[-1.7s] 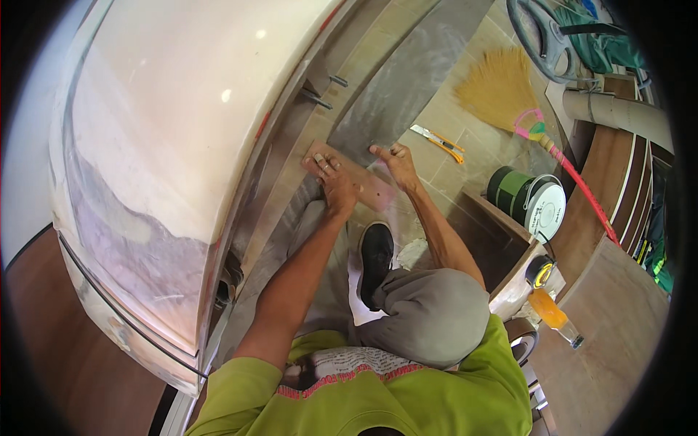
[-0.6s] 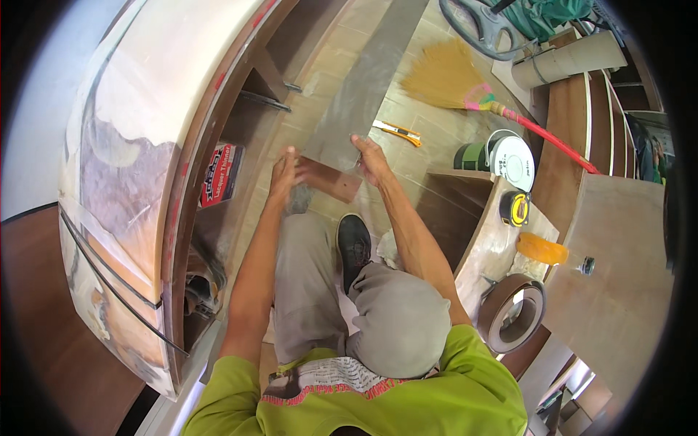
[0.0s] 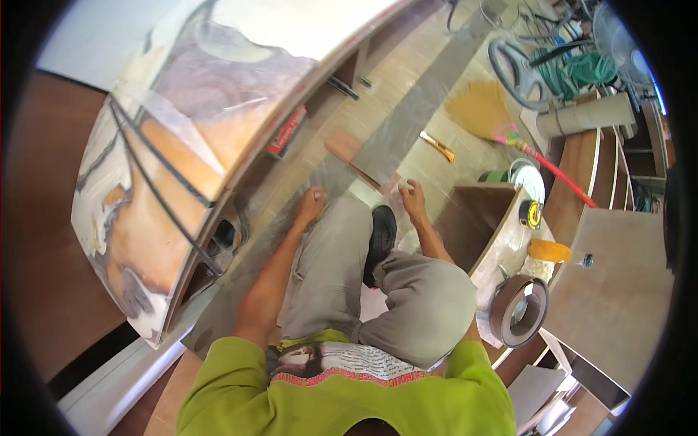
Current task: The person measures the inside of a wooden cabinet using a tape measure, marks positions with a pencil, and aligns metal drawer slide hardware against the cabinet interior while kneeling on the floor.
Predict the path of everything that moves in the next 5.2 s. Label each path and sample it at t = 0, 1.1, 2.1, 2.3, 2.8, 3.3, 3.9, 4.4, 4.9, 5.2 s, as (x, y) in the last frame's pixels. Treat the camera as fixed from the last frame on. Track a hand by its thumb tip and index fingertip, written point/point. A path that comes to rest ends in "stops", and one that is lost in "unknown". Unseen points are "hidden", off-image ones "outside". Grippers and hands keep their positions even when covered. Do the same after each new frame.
yellow and black tape measure: (531, 214) (436, 190) (365, 138) (365, 125) (407, 48) (383, 40) (406, 48) (414, 49) (419, 50) (421, 53)
left hand: (323, 196)/(318, 190) (427, 198)/(430, 162) (379, 148)/(370, 143) (373, 123)/(366, 125) (376, 45)/(369, 43) (344, 34)/(336, 32) (357, 41)/(344, 40) (356, 43)/(348, 41) (361, 43)/(353, 42) (362, 44)/(354, 43)
right hand: (396, 186)/(403, 179) (427, 226)/(433, 167) (427, 105)/(425, 99) (455, 108)/(457, 104) (443, 140)/(442, 139) (446, 145)/(444, 143) stops

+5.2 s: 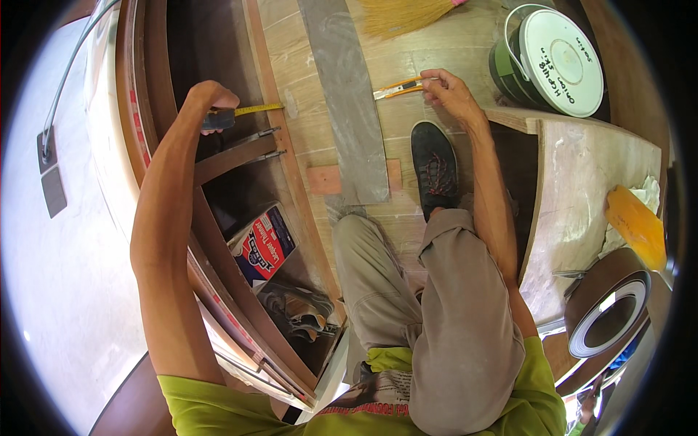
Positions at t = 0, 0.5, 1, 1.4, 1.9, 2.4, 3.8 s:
yellow and black tape measure: (219, 119) (214, 121) (214, 121) (213, 122) (206, 131) (232, 158) (234, 153)
left hand: (221, 117)/(214, 130) (220, 119)/(213, 130) (221, 116)/(215, 128) (221, 113)/(217, 126) (215, 114)/(209, 121) (245, 141)/(236, 148) (252, 139)/(242, 152)

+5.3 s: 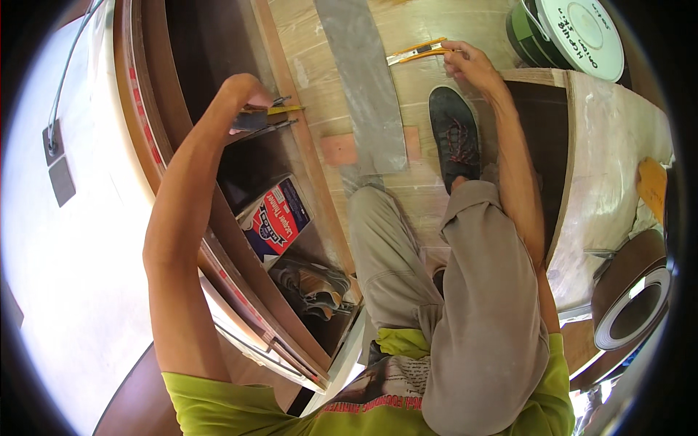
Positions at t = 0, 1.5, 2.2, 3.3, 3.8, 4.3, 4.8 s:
yellow and black tape measure: (251, 120) (275, 127) (284, 124) (348, 200) (346, 197) (359, 192) (356, 189)
left hand: (263, 113)/(252, 120) (293, 114)/(281, 127) (293, 113)/(286, 119) (344, 182)/(350, 192) (339, 182)/(352, 189) (359, 175)/(360, 182) (358, 178)/(354, 182)
right hand: (446, 55)/(442, 46) (447, 54)/(444, 47) (321, 112)/(313, 100) (305, 120)/(294, 115) (299, 118)/(292, 114) (294, 103)/(295, 101) (291, 101)/(293, 100)

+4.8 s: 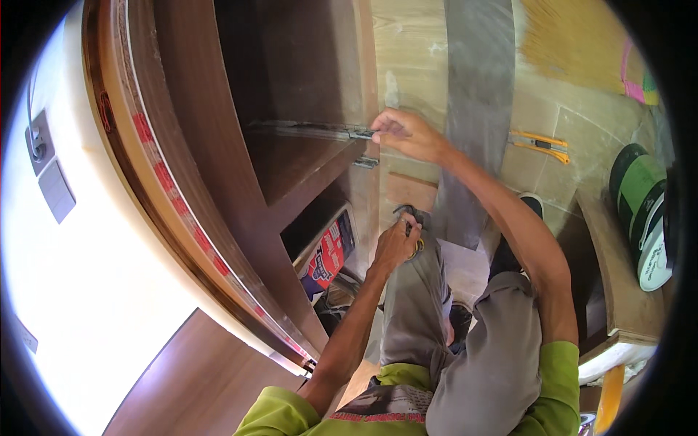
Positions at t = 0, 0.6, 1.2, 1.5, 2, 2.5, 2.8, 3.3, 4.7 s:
yellow and black tape measure: (416, 243) (429, 186) (430, 162) (429, 162) (429, 159) (426, 157) stops
left hand: (417, 226)/(411, 225) (417, 169)/(413, 161) (418, 152)/(409, 143) (420, 149)/(409, 141) (422, 149)/(407, 140) (410, 167)/(399, 157) (379, 167)/(360, 161) (323, 148)/(315, 140) (276, 119)/(275, 111)
right hand: (378, 135)/(378, 129) (424, 33)/(419, 26) (423, 18)/(419, 12) (421, 19)/(418, 12) (424, 17)/(421, 9) (419, 90)/(416, 82) (446, 124)/(442, 112) (487, 137)/(482, 125) (484, 139)/(478, 130)

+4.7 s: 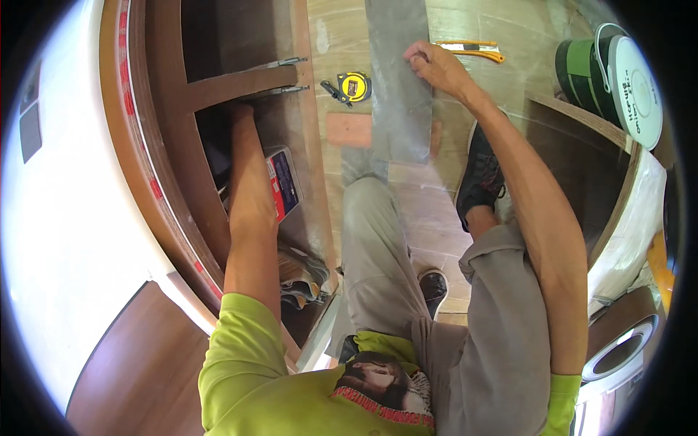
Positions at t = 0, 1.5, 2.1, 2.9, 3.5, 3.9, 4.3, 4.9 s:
metal drawer slide: (284, 90) (284, 90) (284, 91) (270, 123) stops
lacquer thinner can: (280, 187) (280, 187) (280, 187) (269, 181) (267, 181) (259, 189) (255, 202) (256, 220)
small whitish piece: hidden hidden hidden hidden hidden hidden (321, 255) (311, 298)
left hand: (223, 89)/(223, 84) (279, 111)/(266, 103) (280, 107)/(266, 100) (286, 155)/(299, 141) (273, 178)/(286, 166) (284, 206)/(291, 196) (327, 258)/(325, 245) (318, 303)/(313, 282)
right hand: (413, 59)/(408, 56) (319, 122)/(314, 85) (332, 90)/(329, 77) (445, 127)/(429, 100) (380, 181)/(363, 165) (306, 171)/(289, 150) (274, 188)/(258, 158) (297, 211)/(277, 191)

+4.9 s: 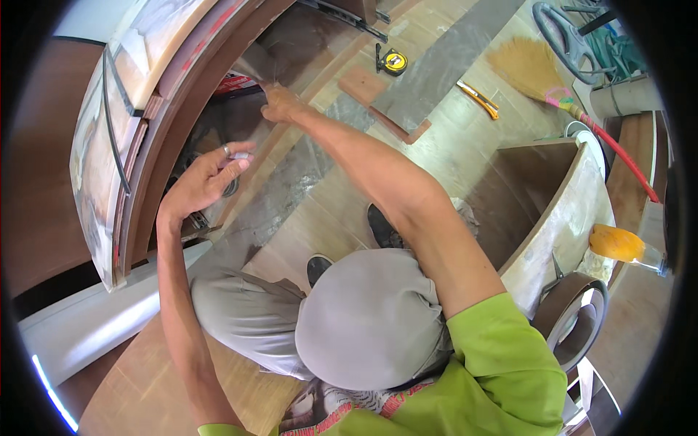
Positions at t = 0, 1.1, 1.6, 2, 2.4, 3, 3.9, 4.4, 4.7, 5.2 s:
lacquer thinner can: (237, 78) (264, 52) stops
small whitish piece: (241, 157) (215, 108) hidden hidden hidden hidden hidden hidden hidden hidden
left hand: (249, 161)/(255, 146) (203, 109)/(223, 90) (143, 6)/outside outside outside outside (224, 17)/outside (318, 29)/(315, 23) (312, 20)/(309, 13) (317, 21)/(313, 10)
right hand: (269, 107)/(268, 81) (273, 120)/(274, 105) (293, 109)/(291, 95) (305, 82)/(301, 67) (320, 35)/(326, 21) (298, 26)/(302, 16) (307, 18)/(312, 7) (456, 70)/(458, 66) (451, 71)/(452, 68) (456, 70)/(460, 64)

